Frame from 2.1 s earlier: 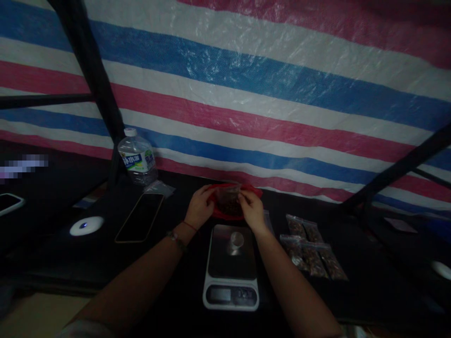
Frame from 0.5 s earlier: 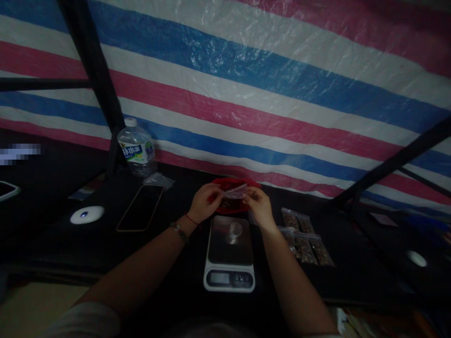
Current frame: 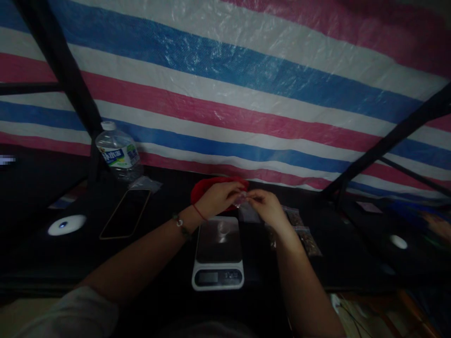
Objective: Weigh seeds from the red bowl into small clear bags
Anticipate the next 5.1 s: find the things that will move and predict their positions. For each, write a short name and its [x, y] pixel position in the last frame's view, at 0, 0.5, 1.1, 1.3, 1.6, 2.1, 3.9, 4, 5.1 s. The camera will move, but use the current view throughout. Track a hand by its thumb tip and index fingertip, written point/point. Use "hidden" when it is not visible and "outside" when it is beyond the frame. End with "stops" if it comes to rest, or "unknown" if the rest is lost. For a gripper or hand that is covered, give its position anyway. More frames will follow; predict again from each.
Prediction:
small clear zip bag: [241, 199] [251, 214] [252, 214] [264, 207] [259, 210] [255, 219] [164, 221] [164, 218] [169, 209]
empty clear zip bags: [249, 213] [249, 213] [253, 216] [266, 209] [260, 211] [255, 220] [164, 223] [163, 220] hidden
small clear seed bag: [273, 238] [273, 238] [273, 238] [273, 238] [273, 238] [273, 238] [275, 231] [273, 231] [256, 202]
left hand: [239, 194]/[244, 189] [256, 207]/[254, 207] [249, 208]/[248, 208] [258, 203]/[258, 202] [250, 210]/[256, 205] [244, 217]/[253, 217] [171, 206]/[166, 211] [171, 206]/[167, 211] [195, 207]/[198, 200]
right hand: [249, 200]/[246, 198] [258, 208]/[259, 206] [254, 219]/[264, 205] [265, 215]/[271, 202] [266, 219]/[261, 213] [255, 232]/[252, 222] [269, 231]/[274, 225] [267, 234]/[271, 226] [258, 209]/[250, 194]

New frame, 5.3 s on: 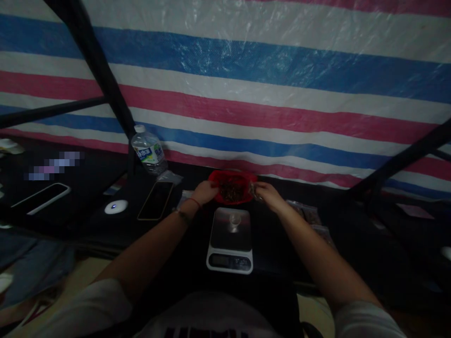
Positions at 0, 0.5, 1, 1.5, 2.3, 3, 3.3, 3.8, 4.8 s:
small clear seed bag: [255, 192] [268, 189] [237, 186] [234, 185] [234, 184] [235, 189] [242, 184] [237, 186] [238, 184]
left hand: [218, 190]/[220, 191] [217, 187]/[220, 178] [234, 183]/[233, 186] [227, 186]/[229, 186] [234, 195]/[234, 197] [227, 190]/[231, 189] [221, 186]/[224, 180] [222, 188]/[225, 176] [228, 191]/[226, 176]
right hand: [256, 190]/[249, 188] [266, 194]/[266, 188] [245, 184]/[244, 180] [243, 192]/[239, 189] [237, 196]/[233, 196] [243, 191]/[244, 182] [246, 189]/[252, 183] [249, 188]/[246, 186] [253, 185]/[253, 185]

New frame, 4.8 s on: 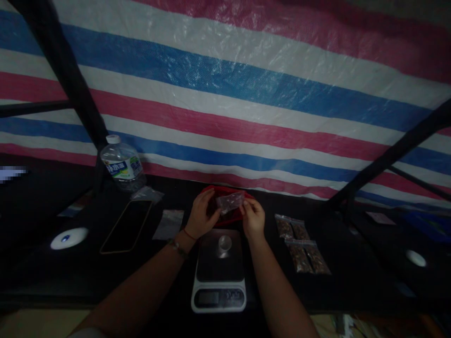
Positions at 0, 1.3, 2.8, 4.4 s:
small clear seed bag: [230, 202] [218, 206] hidden [170, 222]
small clear seed bag: [284, 226] [284, 226] [284, 226] [262, 204]
left hand: [218, 209]/[216, 193] [206, 197]/[205, 181] [186, 217]/[185, 206] [210, 249]/[212, 222]
right hand: [245, 202]/[244, 202] [240, 205]/[239, 203] [238, 206]/[236, 204] [266, 206]/[263, 196]

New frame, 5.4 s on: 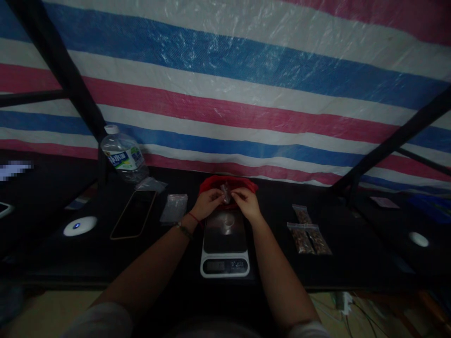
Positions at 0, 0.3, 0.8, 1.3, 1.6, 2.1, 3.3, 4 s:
left hand: [226, 197]/[225, 197] [226, 200]/[230, 200] [230, 206]/[228, 201] [226, 200]/[228, 201] [226, 200]/[228, 202] [225, 199]/[224, 201] [220, 196]/[218, 202] [213, 190]/[215, 192]
right hand: [233, 194]/[230, 194] [225, 201]/[224, 195] [228, 198]/[228, 199] [227, 198]/[227, 200] [226, 198]/[225, 197] [226, 200]/[224, 201] [233, 199]/[234, 204] [235, 192]/[234, 187]

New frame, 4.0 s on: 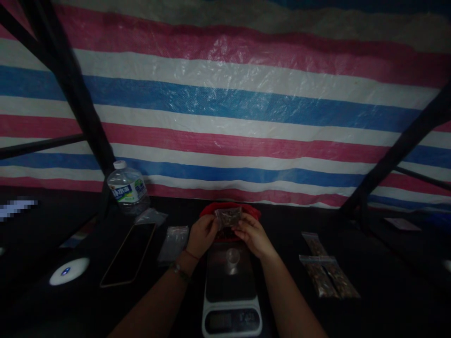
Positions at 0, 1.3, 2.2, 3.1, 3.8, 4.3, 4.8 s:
small clear seed bag: [229, 219] [229, 215] [234, 216] [175, 240] [183, 241] [176, 243] [176, 243]
small clear seed bag: [319, 277] [319, 277] [319, 277] [319, 277] [314, 273] [297, 268] [241, 221]
left hand: [216, 220]/[218, 222] [223, 228]/[225, 215] [228, 226]/[227, 215] [175, 226]/[179, 222] [188, 246]/[189, 231] [183, 238]/[188, 225] [230, 222]/[231, 216]
right hand: [239, 222]/[238, 216] [238, 208]/[234, 207] [244, 215]/[243, 214] [324, 268]/[318, 262] [320, 275]/[317, 266] [302, 279]/[293, 264] [249, 215]/[245, 215]

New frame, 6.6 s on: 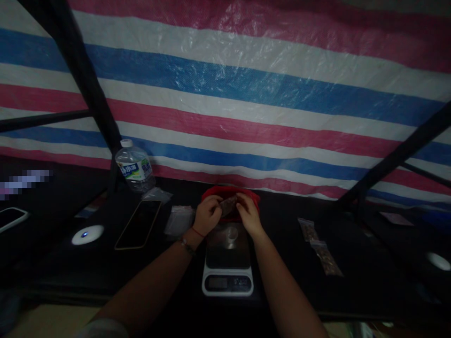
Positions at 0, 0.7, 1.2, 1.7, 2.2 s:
small clear seed bag: [228, 205] [233, 201] [232, 196] [228, 198] [224, 196]
left hand: [218, 208]/[221, 212] [225, 203]/[226, 202] [223, 202]/[224, 198] [216, 198]/[219, 197] [213, 193]/[219, 195]
right hand: [237, 204]/[236, 196] [243, 200]/[241, 198] [241, 193]/[239, 193] [235, 190]/[231, 188] [233, 191]/[227, 185]

